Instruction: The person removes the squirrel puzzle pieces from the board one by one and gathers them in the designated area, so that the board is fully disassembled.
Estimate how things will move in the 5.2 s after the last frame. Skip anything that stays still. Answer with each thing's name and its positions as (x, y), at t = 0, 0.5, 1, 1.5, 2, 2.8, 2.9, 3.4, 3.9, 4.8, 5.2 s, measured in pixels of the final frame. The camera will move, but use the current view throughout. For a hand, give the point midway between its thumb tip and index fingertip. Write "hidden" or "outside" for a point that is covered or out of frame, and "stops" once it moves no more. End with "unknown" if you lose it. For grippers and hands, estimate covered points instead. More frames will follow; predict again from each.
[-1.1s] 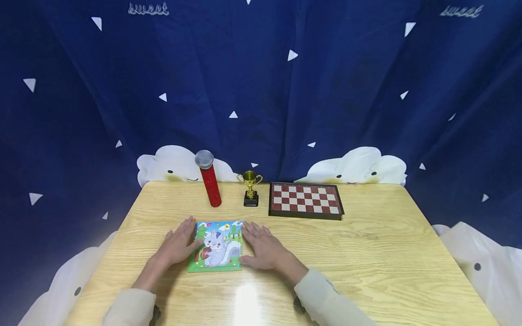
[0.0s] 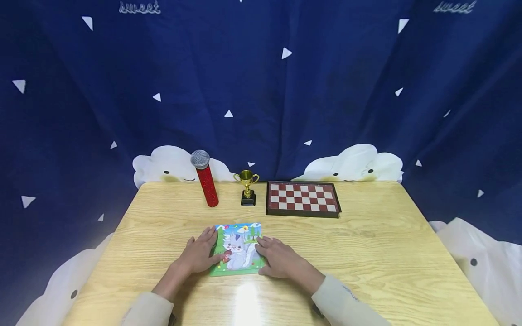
squirrel puzzle board: (237, 249) (258, 251) (269, 253) stops
puzzle piece with sun and trees: (251, 233) (251, 233) (251, 233) (251, 233) (251, 233) (282, 230) (282, 230) (282, 230) (282, 232) (311, 231) (335, 231)
left hand: (224, 243) (243, 246) unknown
right hand: (259, 258) (280, 262) (291, 262) (291, 249) (288, 232) (284, 237) (284, 237) (284, 236) (284, 233) (314, 224) (337, 224)

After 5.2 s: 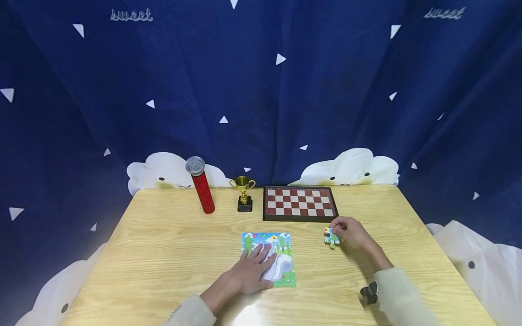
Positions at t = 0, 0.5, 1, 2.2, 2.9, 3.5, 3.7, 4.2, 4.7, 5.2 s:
puzzle piece with sun and trees: (332, 236) (346, 239) (352, 238) stops
puzzle piece with sky and squirrel ears: (266, 239) (266, 239) (266, 239) (266, 239) (266, 239) (265, 239) (266, 239) (281, 238) (316, 234) (330, 235)
right hand: (334, 229) (349, 231) (354, 230) (279, 234) (274, 239) (273, 236) (274, 235) (291, 231) (324, 229) (337, 230)

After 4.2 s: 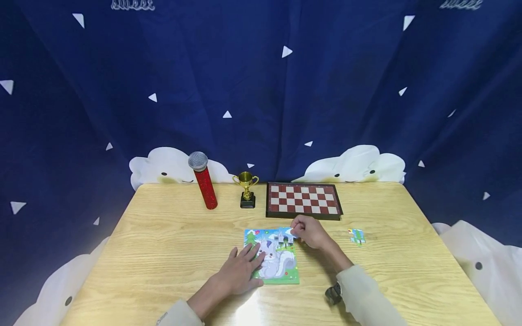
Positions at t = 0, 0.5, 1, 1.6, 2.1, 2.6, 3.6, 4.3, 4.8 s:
puzzle piece with sky and squirrel ears: (284, 235) (320, 232) (334, 233) stops
puzzle piece with green treetop: (253, 237) (253, 237) (253, 237) (253, 237) (253, 237) (253, 237) (252, 239) (253, 239) (265, 237)
right hand: (294, 229) (328, 227) (341, 229) (342, 229) (314, 228) (277, 234) (260, 236) (262, 232) (273, 228)

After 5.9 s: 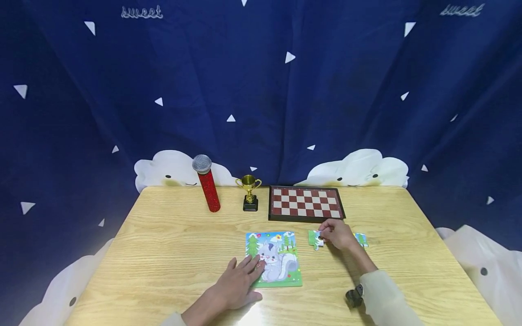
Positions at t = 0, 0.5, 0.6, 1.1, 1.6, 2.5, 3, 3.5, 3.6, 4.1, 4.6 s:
puzzle piece with squirrel tail: (289, 259) (289, 259) (289, 259) (289, 259) (289, 259) (287, 258) (288, 257) (288, 256) (292, 257) (321, 253) (350, 255)
right hand: (323, 232) (325, 233) (324, 233) (314, 235) (295, 247) (287, 250) (289, 248) (294, 246) (298, 245) (326, 243) (352, 246)

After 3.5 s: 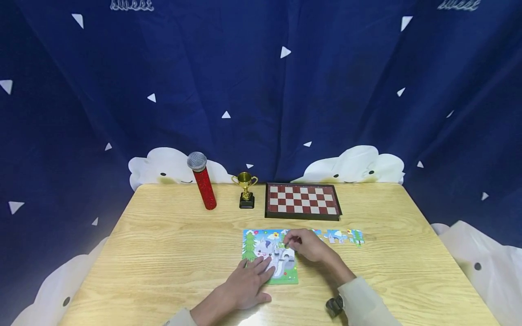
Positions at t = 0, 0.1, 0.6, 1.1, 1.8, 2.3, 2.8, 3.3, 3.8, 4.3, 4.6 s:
puzzle piece with squirrel tail: (285, 254) (288, 254) (317, 250) (346, 253) (361, 257) stops
right hand: (290, 243) (294, 243) (322, 240) (349, 243) (365, 247) (364, 244) (321, 238) (288, 242) (276, 245) stops

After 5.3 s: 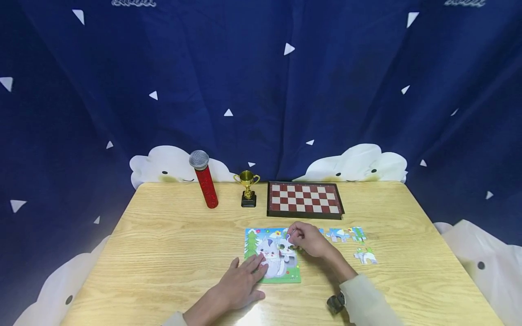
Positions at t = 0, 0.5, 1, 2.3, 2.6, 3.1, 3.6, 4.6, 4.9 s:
puzzle piece with squirrel face: (286, 250) (315, 249) (338, 254) (344, 257) stops
right hand: (292, 236) (319, 237) (340, 241) (332, 242) (311, 242) (277, 242) (265, 248) stops

